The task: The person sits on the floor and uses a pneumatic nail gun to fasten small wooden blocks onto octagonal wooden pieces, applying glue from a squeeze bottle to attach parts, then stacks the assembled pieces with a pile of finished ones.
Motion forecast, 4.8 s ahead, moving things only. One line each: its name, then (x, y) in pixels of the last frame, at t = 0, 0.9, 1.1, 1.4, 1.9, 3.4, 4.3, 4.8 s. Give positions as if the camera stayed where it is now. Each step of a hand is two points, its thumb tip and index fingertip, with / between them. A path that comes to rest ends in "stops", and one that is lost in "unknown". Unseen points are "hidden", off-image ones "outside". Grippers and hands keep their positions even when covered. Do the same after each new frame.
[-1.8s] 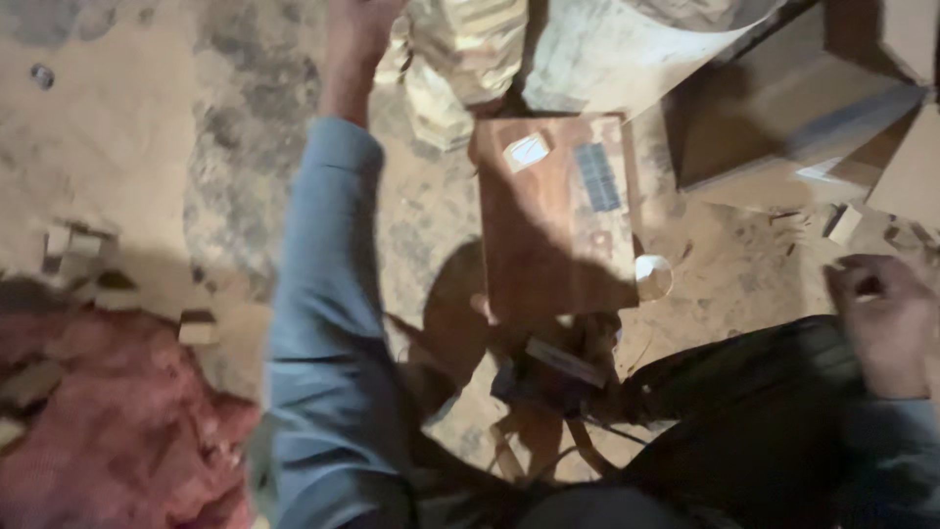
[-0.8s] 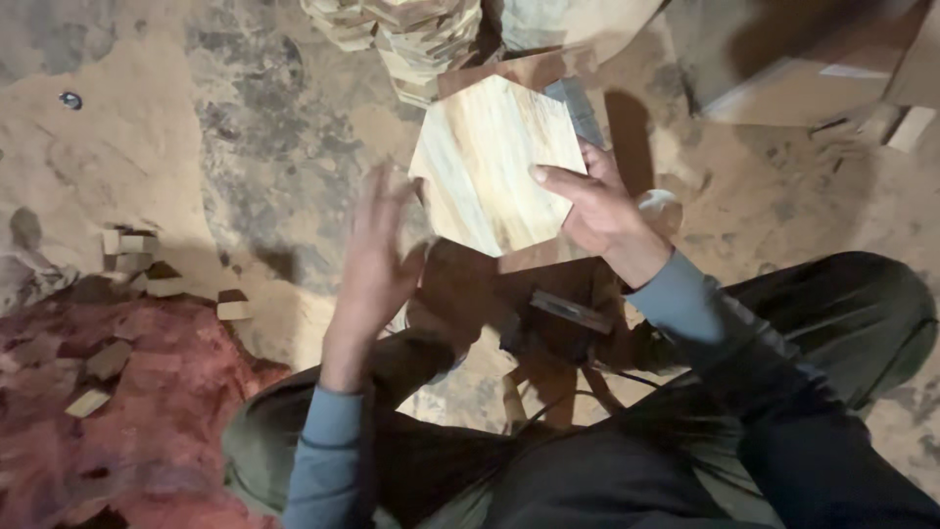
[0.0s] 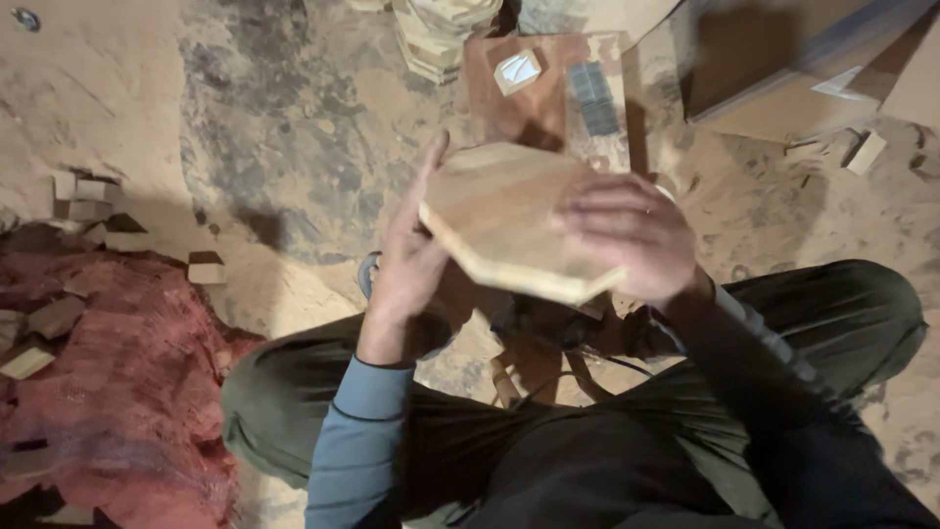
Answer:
octagonal wooden board: (521, 220) (517, 182) (413, 141) (441, 137) (485, 138) (541, 190) stops
small glue-topped wooden block: (517, 71) (517, 71) (517, 71) (526, 83) (553, 195) hidden hidden hidden
left hand: (472, 216)/(441, 145) (464, 214)/(463, 181) (418, 188)/(391, 181) (404, 165)/(391, 159) (472, 177)/(437, 142) (522, 199)/(514, 184) (518, 187)/(498, 168) (534, 164)/(530, 138)
right hand: (549, 252)/(557, 232) (567, 154)/(597, 105) (542, 109)/(559, 37) (525, 90)/(521, 61) (543, 209)/(569, 190) (576, 197)/(584, 177) (570, 198)/(591, 181) (556, 221)/(555, 206)

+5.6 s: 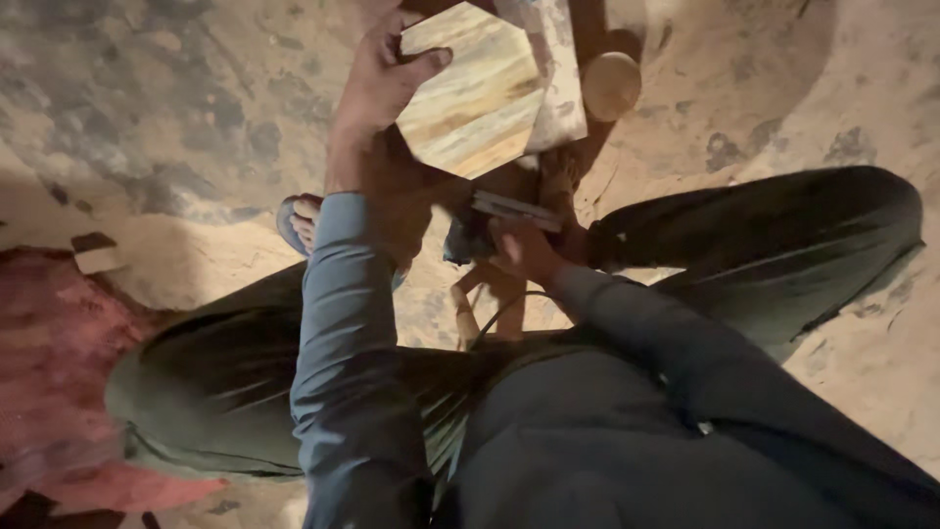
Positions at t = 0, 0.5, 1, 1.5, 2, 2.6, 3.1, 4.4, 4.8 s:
octagonal wooden board: (470, 91) (474, 97) (467, 96) (471, 97) (470, 96) (469, 96) (475, 88) (808, 128) hidden
blue pneumatic nail gun: (499, 228) (514, 246) (543, 63) (563, 70) (564, 58) (544, 75) (592, 160) (504, 228) (504, 228)
left hand: (443, 57)/(438, 24) (458, 48)/(440, 1) (461, 38)/(443, 7) (458, 42)/(444, 20) unknown
right hand: (477, 241)/(481, 226) (502, 270)/(484, 248) (514, 97)/(501, 56) (557, 117)/(539, 77) (556, 111)/(538, 73) (535, 130)/(524, 102) (610, 217)/(603, 184) (806, 174)/(792, 173) (557, 221)/(554, 216)

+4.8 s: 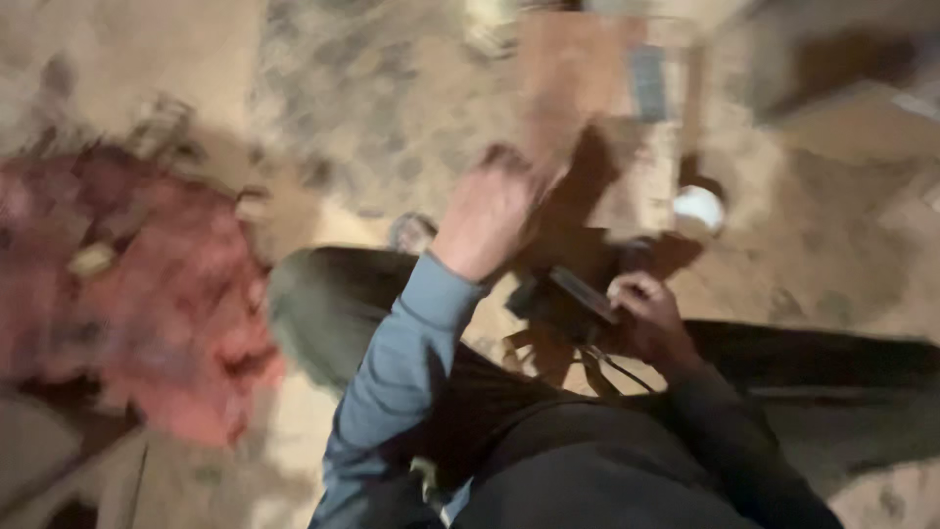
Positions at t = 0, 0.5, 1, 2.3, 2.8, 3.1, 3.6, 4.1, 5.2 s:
small wooden block: hidden hidden hidden (83, 246) (113, 236) (123, 240) (147, 233) (272, 230) (402, 161)
red mesh sack of wood blocks: (132, 287) (126, 313) (126, 262) stops
left hand: (530, 197)/(555, 164) (260, 294)/(230, 301) (255, 261)/(205, 250) (103, 196)/(68, 219) (125, 246)/(40, 229) (144, 239)/(67, 238) (166, 241)/(111, 217) (285, 229)/(260, 204) (386, 200)/(425, 124)
right hand: (622, 297)/(620, 293) (582, 337)/(597, 339) (562, 337)/(578, 338) (554, 333)/(566, 337) (556, 326)/(567, 329) (558, 333)/(572, 337) (561, 340)/(574, 342) (559, 333)/(574, 338) (514, 166)/(501, 162)

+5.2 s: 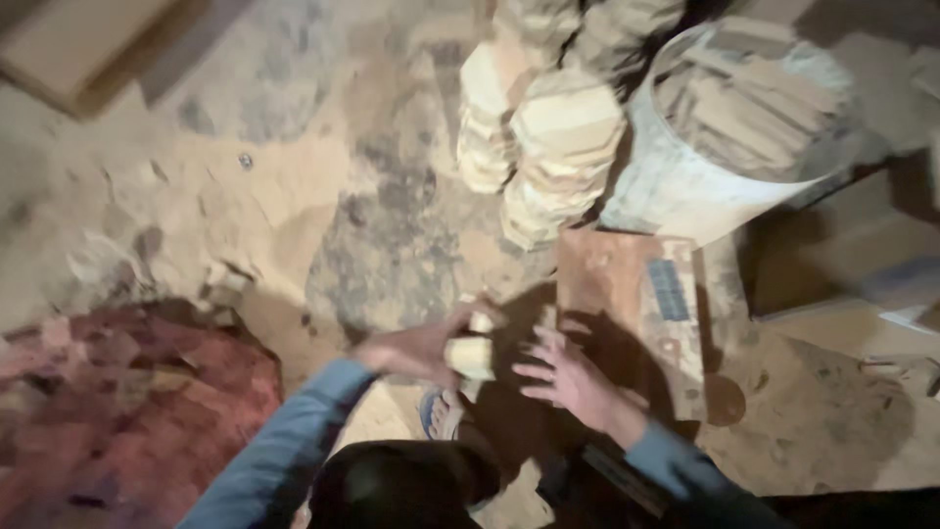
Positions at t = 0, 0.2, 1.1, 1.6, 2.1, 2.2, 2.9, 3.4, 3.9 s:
small wooden block: (470, 356) (594, 400) (612, 386) (619, 390) (613, 393) (613, 390) (630, 392) (642, 387) (636, 395)
small wooden block: (479, 314) (596, 341) (632, 345) (624, 344) (622, 345) (621, 344) (638, 333) (644, 347) (629, 361)
small wooden block: hidden (609, 368) (626, 366) (627, 367) (622, 369) (623, 367) (677, 378) stops
left hand: (453, 391)/(492, 324) (585, 427)/(620, 359) (608, 406)/(600, 353) (616, 410)/(607, 336) (600, 410)/(604, 325) (605, 407)/(607, 325) (613, 416)/(631, 329) (628, 416)/(662, 346) (635, 412)/(631, 358)
right hand: (561, 359)/(545, 351) (596, 353)/(588, 336) (642, 363)/(645, 342) (618, 406)/(632, 341) (742, 402)/(755, 395) (721, 417)/(739, 413) (737, 447)/(729, 434) (735, 444)/(729, 433) (737, 434)/(731, 433)

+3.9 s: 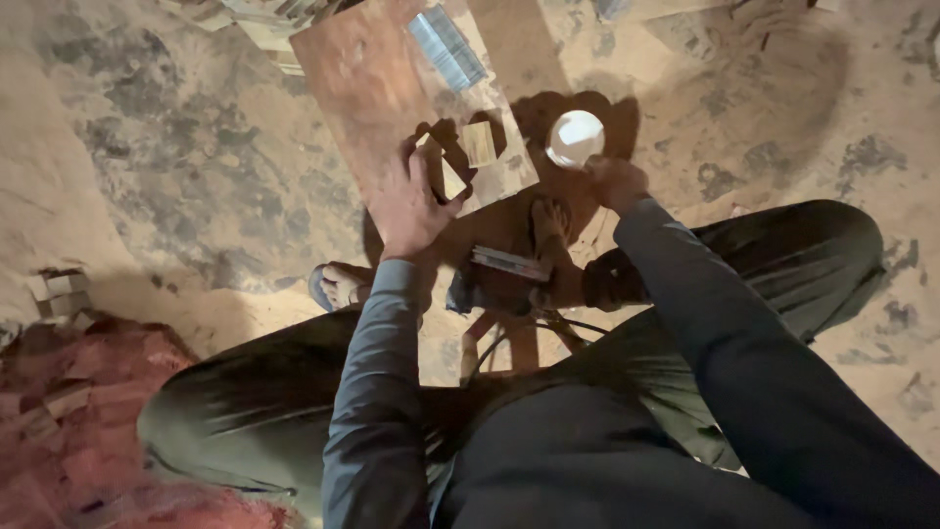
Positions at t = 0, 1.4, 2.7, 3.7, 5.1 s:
small wooden block: (452, 181) (442, 173) (436, 169) (430, 194) (437, 190)
small wooden block: (429, 150) hidden hidden (435, 172) (436, 164)
flat glue spreader stick: (587, 156) (599, 143) (516, 172) (450, 173) (457, 172)
left hand: (462, 199)/(426, 145) (440, 203)/(441, 131) (445, 190)/(413, 155) (429, 213)/(431, 148) (432, 208)/(424, 147)
right hand: (583, 159)/(582, 160) (622, 167)/(610, 158) (560, 190)/(541, 173) (493, 192)/(477, 175) (513, 180)/(483, 163)

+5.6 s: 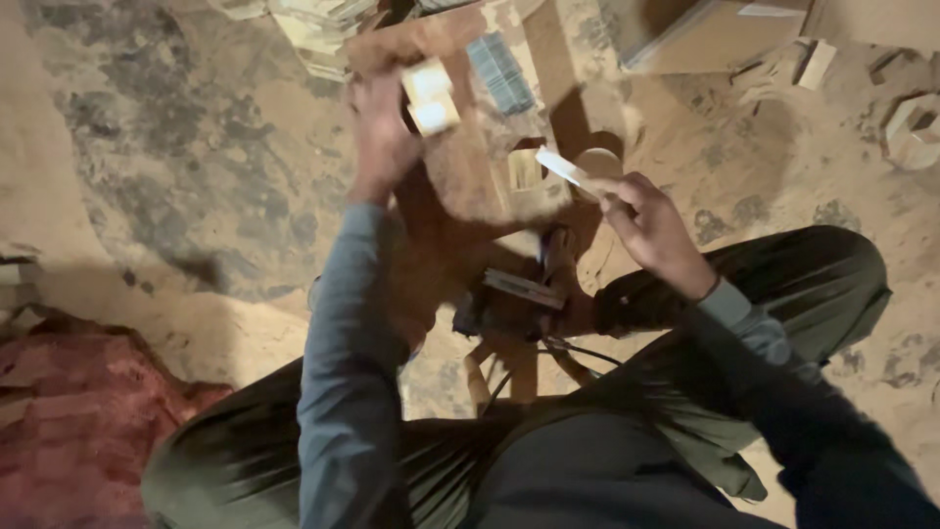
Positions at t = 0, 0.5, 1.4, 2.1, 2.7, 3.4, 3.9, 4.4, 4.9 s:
small wooden block: (433, 115) (424, 76) stops
small wooden block: (426, 82) (414, 45) stops
small wooden block: (524, 169) (524, 169) (455, 155) (379, 54) stops
flat glue spreader stick: (576, 176) (552, 176) (603, 170) hidden hidden hidden hidden hidden hidden
red mesh sack of wood blocks: (76, 429) (76, 429) (76, 429) (76, 429) (36, 515) (59, 509) (66, 509) outside outside
left hand: (451, 136)/(424, 75) (509, 211)/(486, 134) (463, 171)/(434, 128) (217, 162)/(215, 153) (167, 475)/(122, 505) outside (204, 449)/(170, 469) (212, 394)/(179, 411) (169, 464)/(166, 469)
right hand: (604, 206)/(589, 182) (580, 206)/(568, 179) (614, 206)/(614, 184) (638, 206)/(636, 185) (557, 329)/(546, 321) (559, 329)/(544, 319) (552, 334)/(535, 323) (527, 343)/(509, 328) (523, 289)/(514, 276)

